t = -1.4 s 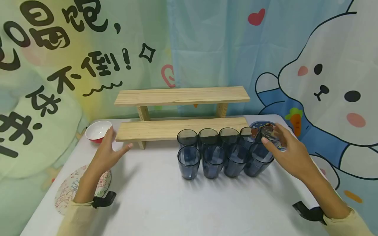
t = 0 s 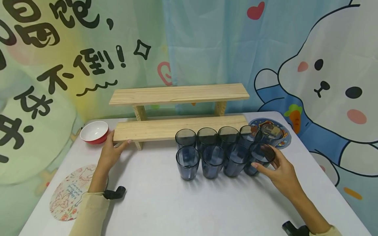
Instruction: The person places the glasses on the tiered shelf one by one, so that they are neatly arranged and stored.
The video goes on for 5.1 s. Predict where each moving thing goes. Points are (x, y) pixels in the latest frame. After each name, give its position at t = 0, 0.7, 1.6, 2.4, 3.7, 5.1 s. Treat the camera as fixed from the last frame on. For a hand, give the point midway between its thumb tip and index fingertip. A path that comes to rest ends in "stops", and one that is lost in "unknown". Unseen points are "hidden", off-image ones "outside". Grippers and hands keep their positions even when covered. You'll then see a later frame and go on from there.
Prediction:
blue translucent glass: (258, 159) (259, 160) (265, 121) (245, 80) (239, 75) (240, 74)
right hand: (262, 152) (262, 152) (270, 113) (248, 77) (240, 71) (250, 133)

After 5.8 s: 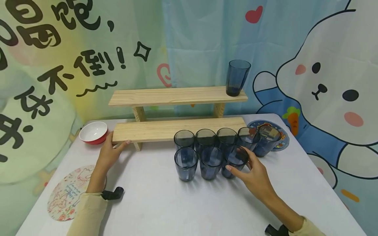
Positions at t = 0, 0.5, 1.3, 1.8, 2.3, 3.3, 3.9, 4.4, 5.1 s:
blue translucent glass: (234, 162) (234, 162) (238, 157) (236, 120) (220, 84) (211, 79) stops
right hand: (237, 154) (237, 154) (242, 148) (240, 109) (223, 77) (214, 72) (217, 71) (224, 104) (218, 155)

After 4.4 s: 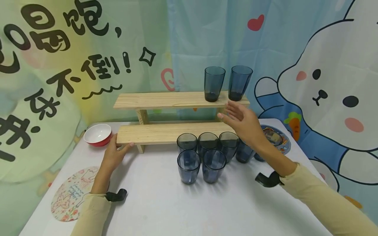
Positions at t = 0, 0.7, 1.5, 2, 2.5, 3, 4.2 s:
blue translucent glass: (213, 167) (213, 167) (213, 166) (214, 166) (215, 164) (214, 144) (188, 83)
right hand: (227, 108) (220, 158) (216, 160) (216, 159) (219, 155) (217, 136) (191, 80)

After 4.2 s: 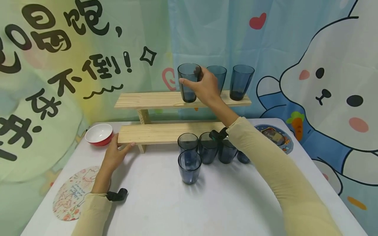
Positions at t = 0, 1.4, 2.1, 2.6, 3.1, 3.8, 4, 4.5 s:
blue translucent glass: (190, 167) (190, 167) (190, 167) (190, 167) (189, 167) (189, 167) (189, 167) (186, 158)
right hand: (191, 79) (195, 76) (200, 96) (201, 144) (197, 162) (194, 161) (194, 161) (190, 149)

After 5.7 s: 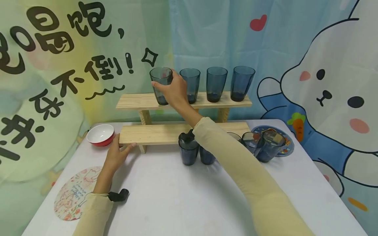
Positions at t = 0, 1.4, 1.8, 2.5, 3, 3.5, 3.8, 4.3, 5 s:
blue translucent glass: (271, 146) (271, 146) (271, 146) (271, 146) (271, 146) (271, 146) (273, 144) (278, 119) (198, 108)
right hand: (166, 77) (169, 80) (186, 96) (282, 129) (274, 141) (274, 140) (277, 138) (282, 114) (200, 102)

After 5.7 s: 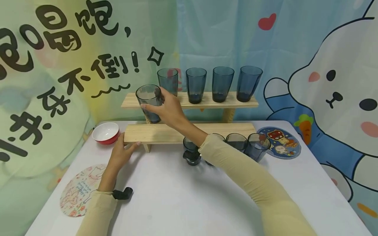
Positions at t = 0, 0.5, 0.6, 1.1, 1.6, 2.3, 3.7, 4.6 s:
blue translucent glass: (150, 104) (142, 88) stops
blue translucent glass: (257, 146) (257, 146) (257, 146) (257, 146) (257, 146) (257, 146) (256, 149) (268, 138)
right hand: (154, 97) (148, 79) (148, 78) (145, 76) (146, 77) (148, 103) (260, 144) (274, 132)

